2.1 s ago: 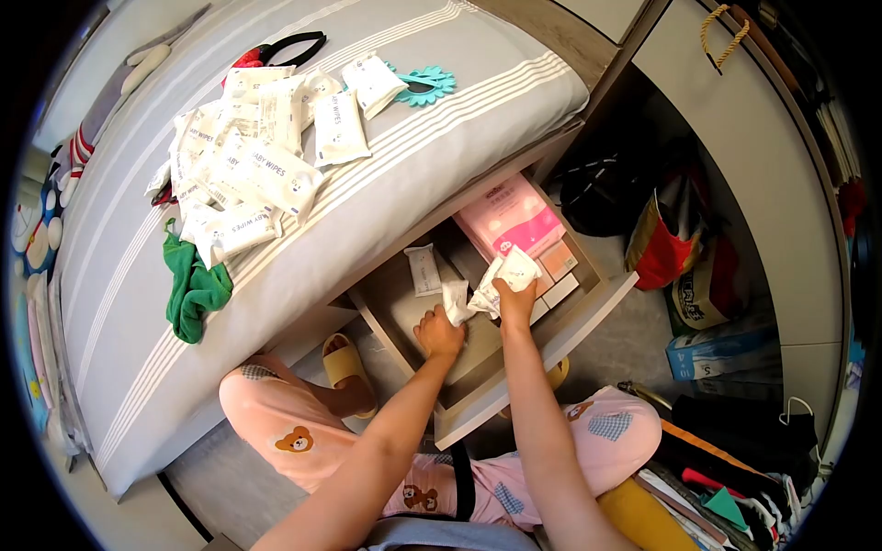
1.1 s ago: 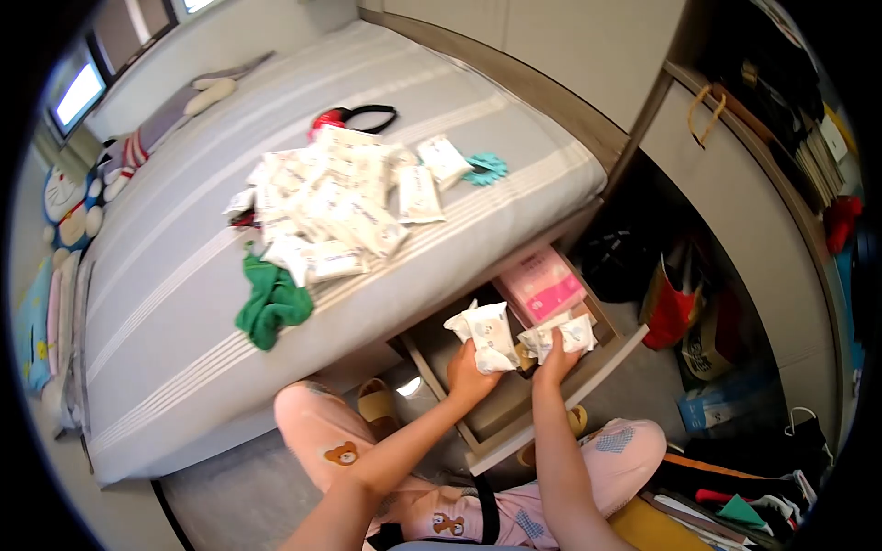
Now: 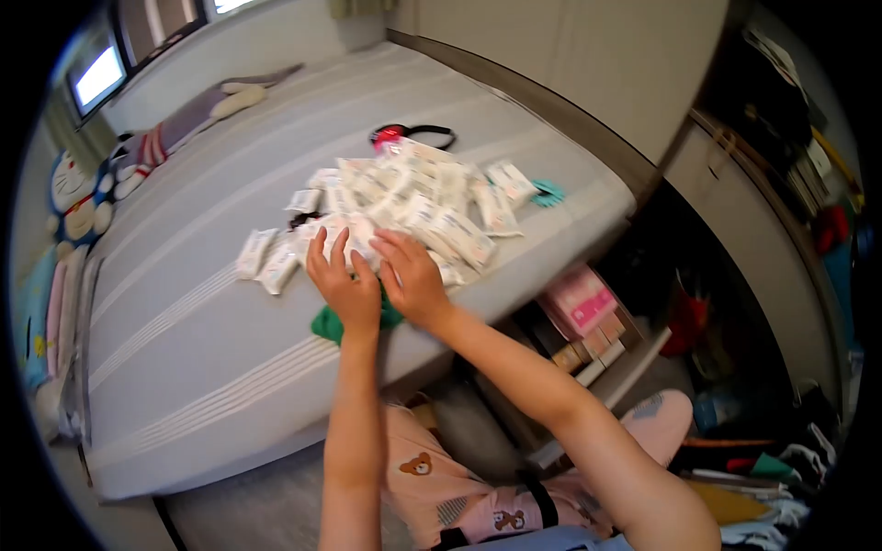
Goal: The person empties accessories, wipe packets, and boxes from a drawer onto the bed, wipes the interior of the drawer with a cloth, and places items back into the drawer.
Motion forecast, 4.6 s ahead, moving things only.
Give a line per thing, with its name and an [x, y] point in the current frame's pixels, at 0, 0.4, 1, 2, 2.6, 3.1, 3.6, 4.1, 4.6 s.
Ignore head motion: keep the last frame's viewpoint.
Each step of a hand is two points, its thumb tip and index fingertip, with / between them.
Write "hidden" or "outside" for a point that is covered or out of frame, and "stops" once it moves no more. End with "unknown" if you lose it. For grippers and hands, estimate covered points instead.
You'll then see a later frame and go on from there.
large pink soft pack: [579, 300] [579, 300] [579, 300] [579, 300] [579, 300] [578, 300] [559, 325] [567, 326] [559, 331]
small peach box: [595, 342] [595, 342] [596, 337] [587, 256] [523, 184] stops
small peach box: [611, 326] [611, 326] [612, 324] [635, 311] [562, 181] [557, 172] stops
flat white boxes: [601, 362] [601, 362] [601, 362] [601, 362] [601, 362] [601, 362] [601, 362] [601, 362] [574, 388]
left hand: [354, 255]/[345, 232] [552, 361]/[562, 356] [598, 352]/[612, 339] [606, 274]/[604, 224] [541, 236]/[544, 209] [578, 332]/[584, 328] [551, 336]/[540, 339] [554, 341]/[554, 346] [545, 345]/[546, 346]
right hand: [389, 264]/[381, 244] [575, 339]/[573, 327] [611, 334]/[622, 320] [630, 316]/[651, 312] [564, 212]/[577, 186] [592, 309]/[612, 297] [585, 338]/[586, 350] [602, 348]/[614, 340] [575, 380]/[584, 372]

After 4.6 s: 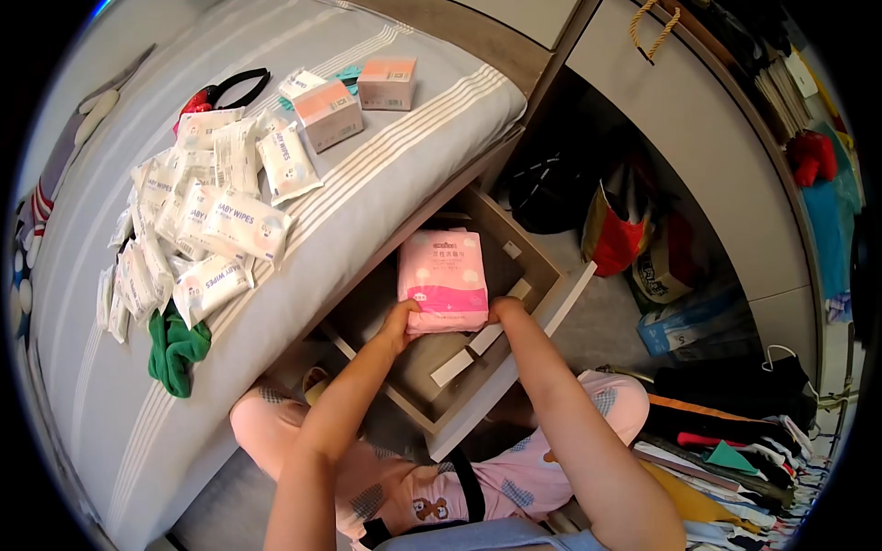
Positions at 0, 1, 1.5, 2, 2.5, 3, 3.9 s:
black box with gold label: [454, 300] [454, 300] [454, 300] [454, 300] [454, 300] [454, 300] [456, 273]
large pink soft pack: [442, 281] [462, 271] [255, 87] stops
flat white boxes: [469, 354] [446, 374] [449, 373] [456, 369] [432, 348] [408, 315] [161, 251]
left hand: [420, 308]/[425, 305] [378, 321]/[411, 305] [270, 220]/[261, 196] [440, 395]/[436, 372] [430, 348]/[411, 341] [416, 333]/[382, 289] [251, 267]/[199, 245]
right hand: [481, 329]/[493, 315] [473, 353]/[472, 330] [472, 365]/[476, 341] [464, 367]/[477, 350] [463, 353]/[467, 338] [447, 308]/[431, 320] [478, 292]/[471, 306]

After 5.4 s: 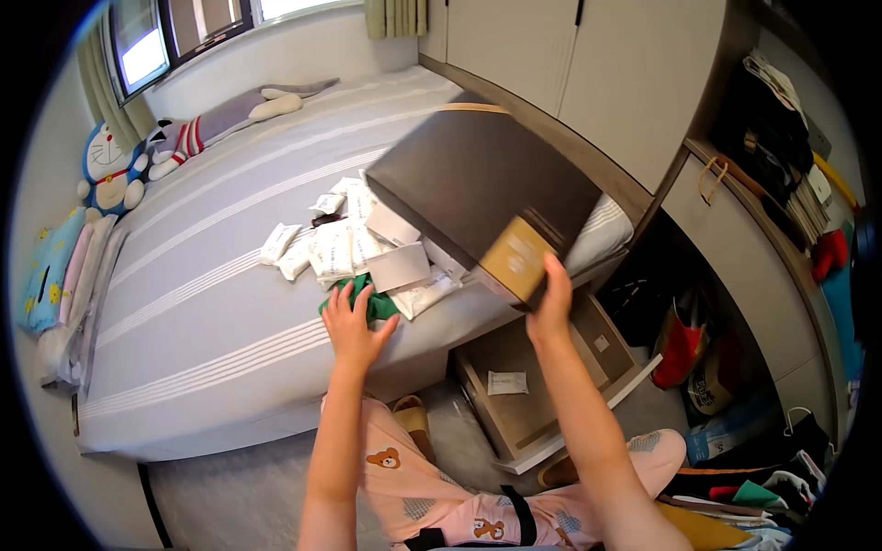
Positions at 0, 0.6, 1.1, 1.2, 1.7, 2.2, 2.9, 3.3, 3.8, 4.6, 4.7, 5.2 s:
green cloth: [361, 298] [314, 297] [480, 323] [521, 321] [589, 362] [561, 362] [542, 368] [554, 380] [535, 371] [574, 372] [549, 359] [545, 394]
black box with gold label: [482, 196] [370, 196] [381, 195] stops
small white wipe packet: [507, 383] [507, 383] [507, 383] [507, 383] [509, 382] [532, 351] [339, 320] stops
left hand: [390, 317]/[370, 288] [297, 311]/[287, 303] [484, 357]/[487, 334] [526, 381]/[534, 350] [509, 385]/[511, 376] [533, 364]/[525, 342] [514, 370]/[508, 341] [548, 369]/[535, 359] [550, 391]/[559, 377] [583, 388]/[594, 377] [565, 373]/[573, 357] [558, 409]/[569, 392]
right hand: [551, 258]/[539, 245] [414, 208]/[423, 208] [510, 326]/[493, 314] [536, 336]/[536, 323] [594, 364]/[605, 354] [573, 355]/[571, 354] [568, 354]/[556, 347] [621, 347]/[628, 342] [636, 370]/[654, 347] stops

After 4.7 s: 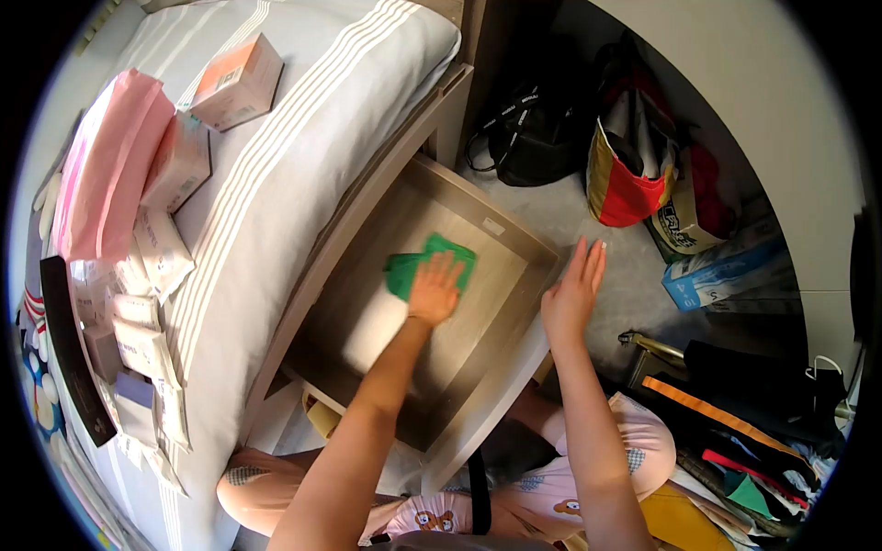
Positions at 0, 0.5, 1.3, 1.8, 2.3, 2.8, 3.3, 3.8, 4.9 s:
green cloth: [430, 270] [446, 324] [440, 392] [541, 277] [481, 367] [403, 441] [357, 428] [446, 450] [547, 319]
left hand: [457, 290]/[459, 262] [469, 345]/[473, 317] [439, 385]/[452, 369] [547, 289]/[546, 262] [479, 390]/[476, 362] [417, 467]/[418, 449] [387, 446]/[386, 438] [466, 463]/[496, 442] [544, 341]/[566, 301]
right hand: [567, 284]/[585, 238] [567, 280]/[584, 238] [567, 272]/[594, 239] [590, 263]/[594, 251] [589, 261]/[594, 250] [540, 324]/[560, 314] [536, 323]/[557, 315] [577, 359]/[566, 345] [556, 367]/[548, 352]

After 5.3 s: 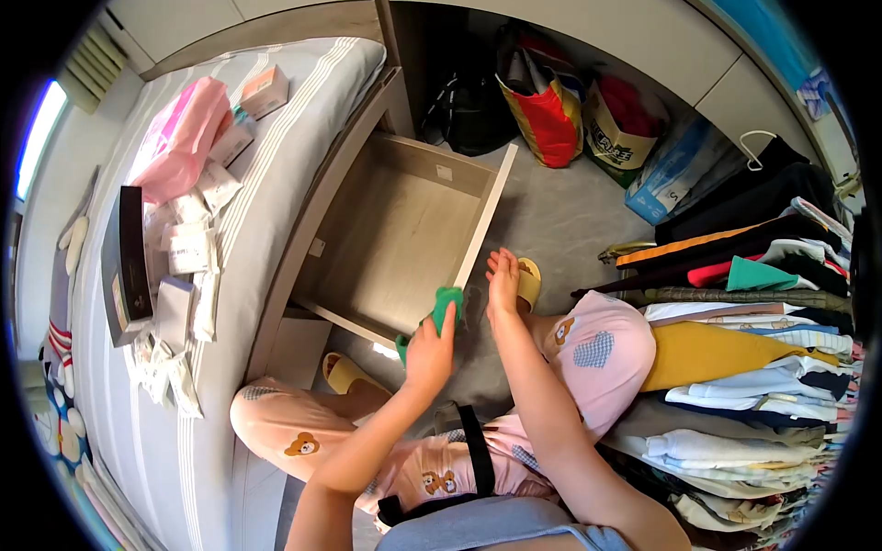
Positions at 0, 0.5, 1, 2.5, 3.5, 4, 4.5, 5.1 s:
green cloth: [438, 315] [468, 253] [490, 186] [404, 165] [446, 209] [421, 222] [354, 290] [458, 269]
left hand: [442, 343]/[448, 306] [474, 279]/[474, 233] [504, 203]/[495, 170] [408, 157]/[390, 150] [462, 230]/[466, 212] [450, 240]/[447, 218] [380, 269]/[354, 272] [456, 273]/[459, 264]
right hand: [505, 253]/[500, 247] [511, 257]/[507, 251] [522, 228]/[522, 218] [493, 178]/[516, 162] [492, 179]/[515, 166] [493, 179]/[516, 164] [494, 180]/[516, 164] [493, 192]/[507, 189]

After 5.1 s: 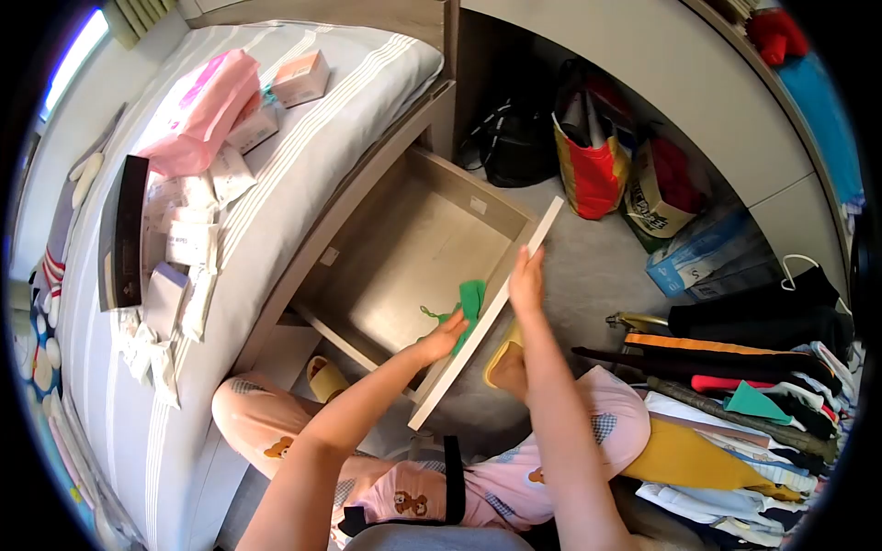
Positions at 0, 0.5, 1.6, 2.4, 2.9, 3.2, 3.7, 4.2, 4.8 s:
green cloth: [467, 310] [509, 245] [330, 323] [161, 405] [144, 400] stops
black box with gold label: [123, 233] [123, 233] [123, 233] [123, 233] [120, 248] [118, 252] [242, 262] [433, 282] [423, 230]
left hand: [465, 318]/[470, 307] [506, 261]/[507, 244] [345, 357]/[348, 342] [159, 454]/[141, 440] [129, 343]/[123, 329] [116, 353]/[121, 331] [133, 366]/[130, 329] [333, 302]/[326, 276] [377, 311]/[370, 286]
right hand: [524, 247]/[538, 244] [517, 261]/[533, 255] [469, 303]/[470, 282] [322, 326]/[316, 307] [114, 289]/[142, 256] [119, 295]/[141, 249] [354, 361]/[342, 314] [524, 335]/[527, 303] [458, 257]/[459, 257]

